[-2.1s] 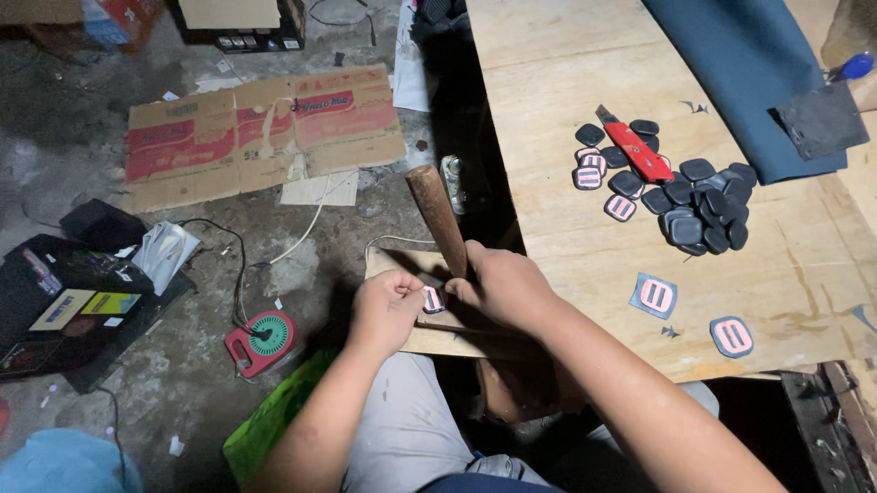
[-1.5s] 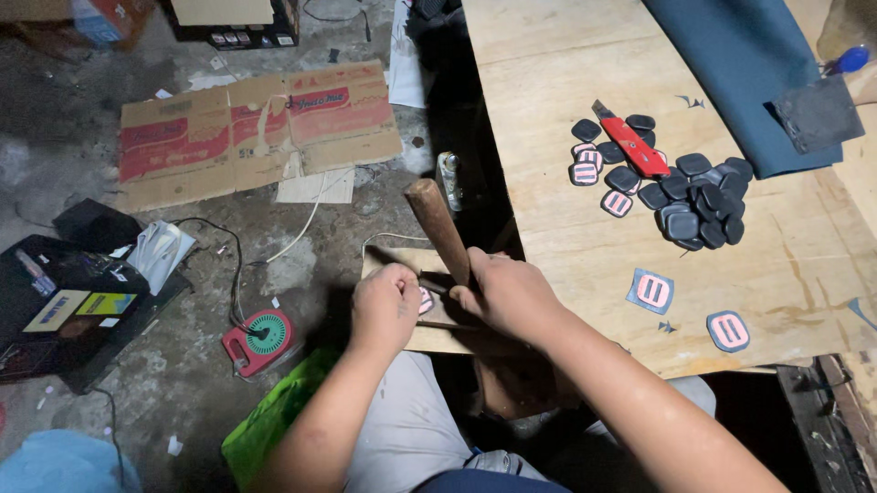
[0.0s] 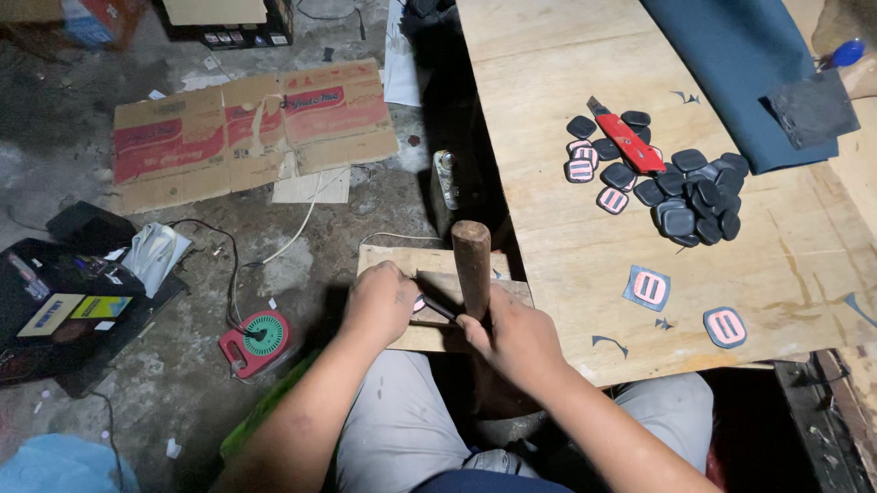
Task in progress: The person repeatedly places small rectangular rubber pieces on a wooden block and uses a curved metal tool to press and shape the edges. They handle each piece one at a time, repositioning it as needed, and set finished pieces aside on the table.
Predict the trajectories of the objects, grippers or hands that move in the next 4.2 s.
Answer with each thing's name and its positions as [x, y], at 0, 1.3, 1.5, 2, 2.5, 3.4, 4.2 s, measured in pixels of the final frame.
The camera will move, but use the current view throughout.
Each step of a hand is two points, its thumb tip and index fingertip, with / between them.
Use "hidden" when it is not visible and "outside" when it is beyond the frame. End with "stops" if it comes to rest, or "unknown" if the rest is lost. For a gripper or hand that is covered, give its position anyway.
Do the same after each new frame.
wooden-handled hammer with curved metal head: [474, 285] [446, 229] [442, 223] [440, 228] [436, 228] [440, 234] [472, 242]
left hand: [406, 279]/[402, 285] [419, 286]/[419, 282] [419, 284]/[418, 277] [418, 283]/[418, 277] [418, 286]/[418, 279] [419, 294]/[416, 285] [424, 296]/[418, 289]
right hand: [463, 320]/[478, 292] [439, 279]/[464, 259] [441, 275]/[463, 253] [443, 278]/[459, 255] [447, 279]/[462, 253] [453, 283]/[467, 260] [470, 284]/[479, 259]

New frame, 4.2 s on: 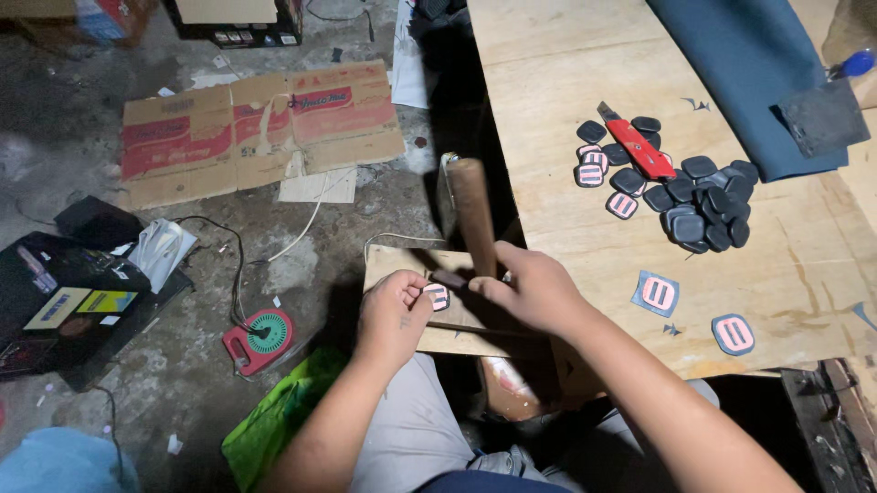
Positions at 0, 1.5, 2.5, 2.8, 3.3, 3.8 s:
wooden-handled hammer with curved metal head: [480, 244] [603, 319] [529, 307] [570, 307] [540, 320] [545, 311]
small pink-and-black striped rubber piece: [436, 296] [493, 319] stops
left hand: [430, 297]/[425, 290] [493, 340]/[489, 326] [487, 340]/[486, 327] [498, 335]/[491, 323] [508, 338]/[490, 324] [494, 332]/[489, 308]
right hand: [477, 286]/[486, 261] [567, 344]/[562, 316] [522, 329]/[522, 305] [555, 333]/[549, 319] [543, 343]/[539, 327] [547, 335]/[544, 314]

